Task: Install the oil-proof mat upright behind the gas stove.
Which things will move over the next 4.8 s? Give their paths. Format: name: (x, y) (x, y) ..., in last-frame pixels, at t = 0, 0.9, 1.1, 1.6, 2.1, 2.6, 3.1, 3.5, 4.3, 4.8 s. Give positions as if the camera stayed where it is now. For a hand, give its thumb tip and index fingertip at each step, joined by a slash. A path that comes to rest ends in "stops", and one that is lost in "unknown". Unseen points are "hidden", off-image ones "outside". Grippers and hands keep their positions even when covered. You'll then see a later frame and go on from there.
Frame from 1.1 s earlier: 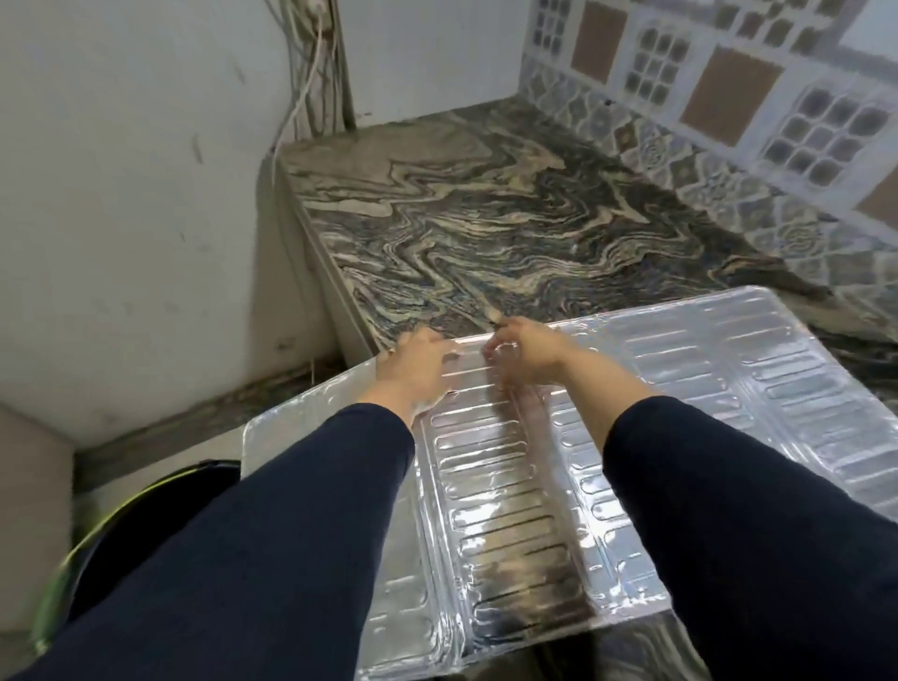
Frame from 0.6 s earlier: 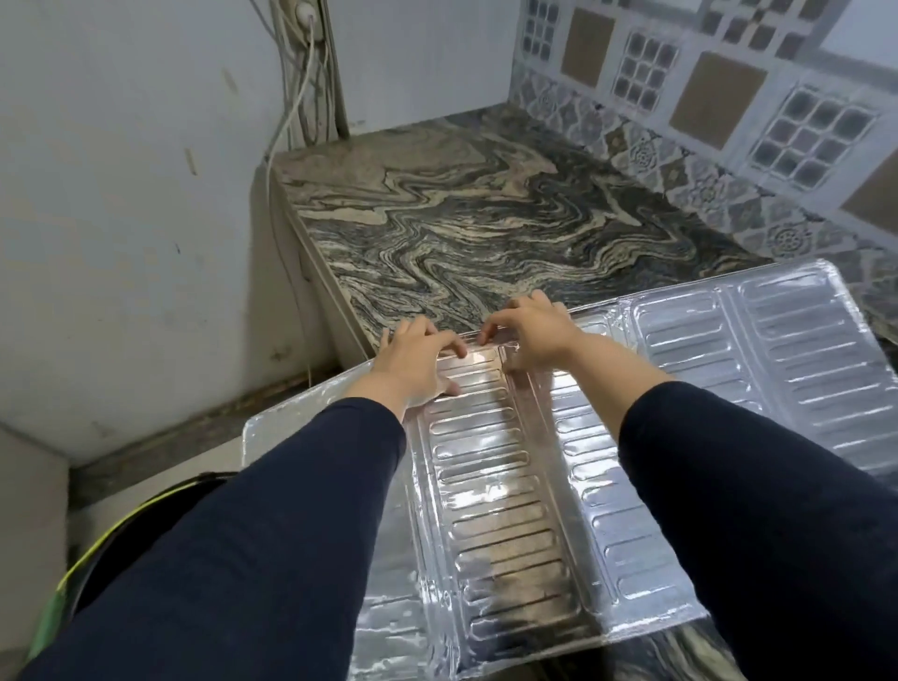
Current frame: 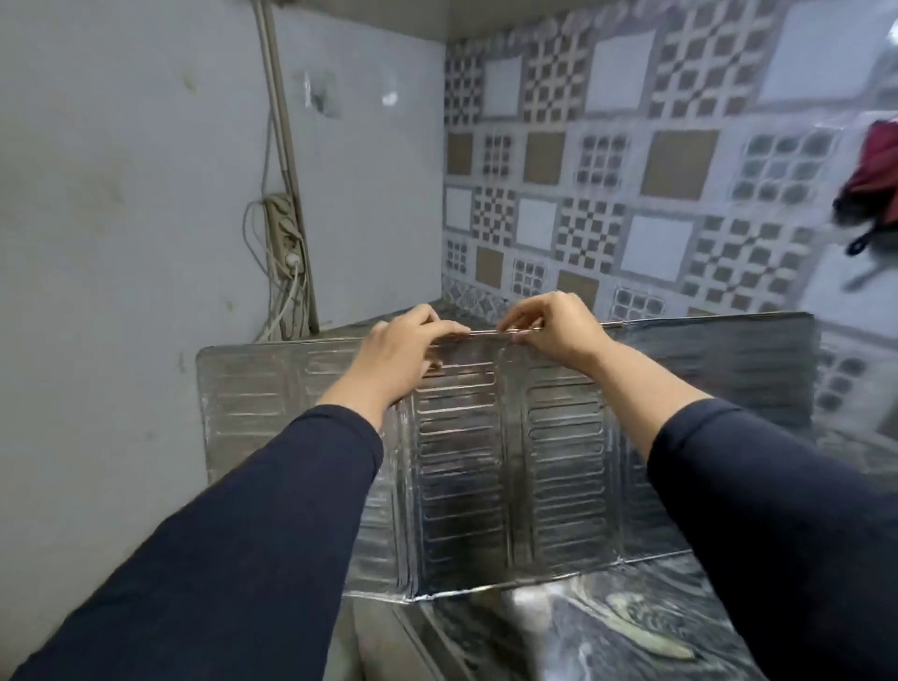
silver foil oil-proof mat: (512, 456) (622, 289) (735, 264) outside outside outside outside outside outside outside
left hand: (434, 362)/(468, 326) (536, 179)/(574, 167) (648, 150)/(687, 124) outside outside outside outside outside outside outside
right hand: (513, 340)/(499, 333) (760, 175)/(725, 160) outside/(875, 104) outside outside outside outside outside outside outside

